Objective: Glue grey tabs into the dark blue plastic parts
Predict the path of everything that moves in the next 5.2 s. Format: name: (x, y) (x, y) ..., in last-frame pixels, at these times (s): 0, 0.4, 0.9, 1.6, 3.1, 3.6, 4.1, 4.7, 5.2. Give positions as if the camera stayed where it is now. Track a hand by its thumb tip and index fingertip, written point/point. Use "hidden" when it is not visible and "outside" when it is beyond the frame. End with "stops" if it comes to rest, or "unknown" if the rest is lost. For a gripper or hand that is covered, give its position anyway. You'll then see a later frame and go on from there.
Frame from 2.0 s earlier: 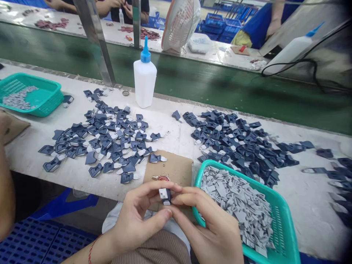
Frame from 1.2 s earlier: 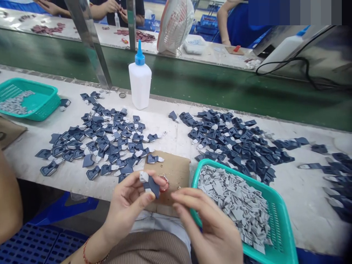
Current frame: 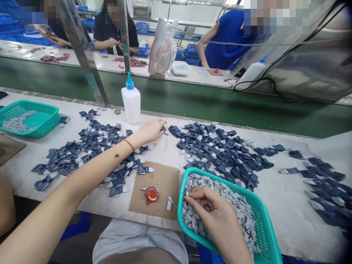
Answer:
dark blue plastic part: (163, 129) (159, 132) (145, 160) (128, 189) (143, 200) (136, 194) (99, 163) hidden hidden
small grey tab: (187, 194) (186, 199) (182, 194) (150, 193) (150, 203) (141, 202) (103, 168) hidden hidden
left hand: (164, 131)/(166, 125) (160, 134)/(161, 132) (149, 166)/(141, 161) (128, 186)/(127, 180) (147, 203)/(147, 195) (144, 198)/(145, 190) (105, 164)/(101, 152) (115, 157)/(117, 148) (183, 148)/(183, 145)
right hand: (188, 194)/(190, 202) (189, 199)/(187, 204) (183, 197)/(179, 194) (154, 191)/(147, 193) (148, 206)/(150, 203) (166, 200)/(161, 198) (193, 184)/(192, 183) (198, 187)/(195, 191) (204, 205)/(198, 211)

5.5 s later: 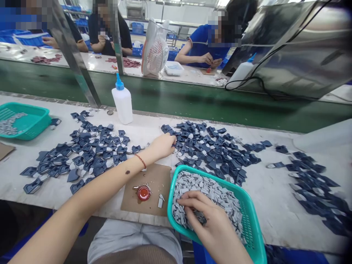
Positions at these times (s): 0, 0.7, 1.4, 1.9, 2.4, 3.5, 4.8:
dark blue plastic part: (174, 144) (165, 149) (122, 182) (121, 188) (123, 191) (130, 196) hidden
small grey tab: (179, 202) (180, 200) (143, 190) (144, 192) (139, 190) (136, 196) hidden
left hand: (177, 147)/(175, 143) (166, 150)/(168, 145) (121, 181)/(123, 177) (120, 186)/(122, 181) (124, 191)/(126, 183) (135, 198)/(133, 192) (102, 151)/(102, 141)
right hand: (187, 203)/(176, 206) (181, 203)/(178, 200) (144, 191)/(140, 189) (144, 193)/(139, 192) (141, 190)/(137, 192) (135, 196)/(134, 197) (188, 189)/(184, 188)

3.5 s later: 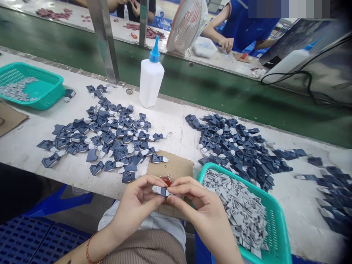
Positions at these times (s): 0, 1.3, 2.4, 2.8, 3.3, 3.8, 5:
dark blue plastic part: hidden hidden (183, 119) (190, 151) (182, 194) (173, 198) (154, 191)
small grey tab: hidden hidden hidden hidden hidden (215, 204) (170, 186)
left hand: (165, 194)/(164, 188) (126, 136)/(125, 124) (187, 119)/(186, 114) (197, 151)/(194, 146) (184, 191)/(182, 186) (175, 196)/(174, 191) (155, 187)/(154, 186)
right hand: (169, 194)/(168, 195) (224, 194)/(216, 190) (232, 220)/(222, 213) (238, 217)/(227, 216) (231, 209)/(223, 200) (222, 207)/(218, 208) (174, 187)/(168, 189)

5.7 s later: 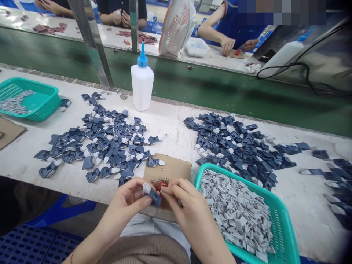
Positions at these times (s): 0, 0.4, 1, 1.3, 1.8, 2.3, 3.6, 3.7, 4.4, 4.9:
dark blue plastic part: (153, 194) (155, 193) (165, 199) (166, 202) (165, 203) (115, 164) hidden hidden (115, 158) (115, 158)
dark blue plastic part: hidden hidden hidden hidden (192, 123) (192, 123) (186, 115) (186, 118) (143, 178) (144, 187)
small grey tab: (162, 191) (168, 192) (172, 201) (172, 206) (170, 212) (117, 169) hidden hidden hidden hidden
small grey tab: hidden hidden hidden hidden hidden hidden (204, 210) (202, 209) (171, 188) (162, 190)
left hand: (158, 194)/(156, 191) (39, 163)/(82, 163) (141, 179)/(145, 166) (171, 208)/(170, 201) (176, 216)/(173, 186) (123, 166)/(120, 153) (192, 112)/(191, 112) (187, 117)/(188, 115) (145, 177)/(144, 174) (146, 187)/(144, 184)
right hand: (166, 189)/(161, 194) (171, 192)/(165, 193) (173, 204)/(171, 201) (174, 209)/(175, 208) (172, 207)/(170, 207) (222, 196)/(219, 191) (211, 216)/(202, 212) (209, 214)/(202, 211) (177, 192)/(170, 188) (168, 190)/(161, 191)

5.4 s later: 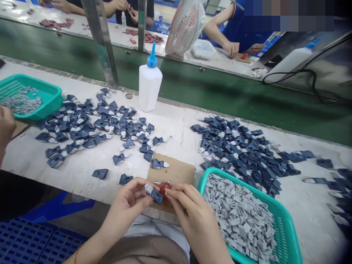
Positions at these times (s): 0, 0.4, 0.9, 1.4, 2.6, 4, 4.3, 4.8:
dark blue plastic part: (154, 194) (157, 195) (176, 201) (179, 211) hidden (123, 163) stops
dark blue plastic part: (196, 128) (196, 128) (196, 128) (196, 128) (196, 128) (143, 177) (145, 183) (152, 190)
small grey tab: (166, 191) (172, 194) (181, 204) (180, 218) hidden hidden hidden hidden
small grey tab: hidden hidden hidden hidden (209, 203) (169, 191) (170, 192) (168, 194)
left hand: (155, 193)/(155, 190) (159, 196)/(157, 192) (177, 205)/(173, 196) (183, 227)/(182, 198) (186, 143)/(189, 138) (145, 174)/(144, 172) (118, 188)/(121, 182) (84, 199)/(85, 187)
right hand: (173, 195)/(165, 195) (178, 194)/(169, 194) (182, 205)/(177, 202) (183, 219)/(181, 221) (216, 204)/(207, 204) (174, 191)/(167, 195) (174, 193)/(167, 190) (173, 193)/(166, 197)

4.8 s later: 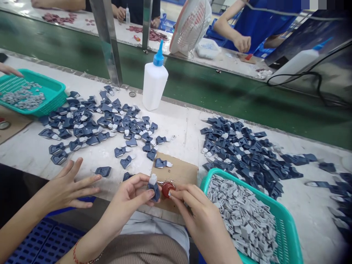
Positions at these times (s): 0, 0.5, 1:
left hand: (86, 196)/(87, 185) (146, 181)/(148, 171) (162, 193)/(158, 188)

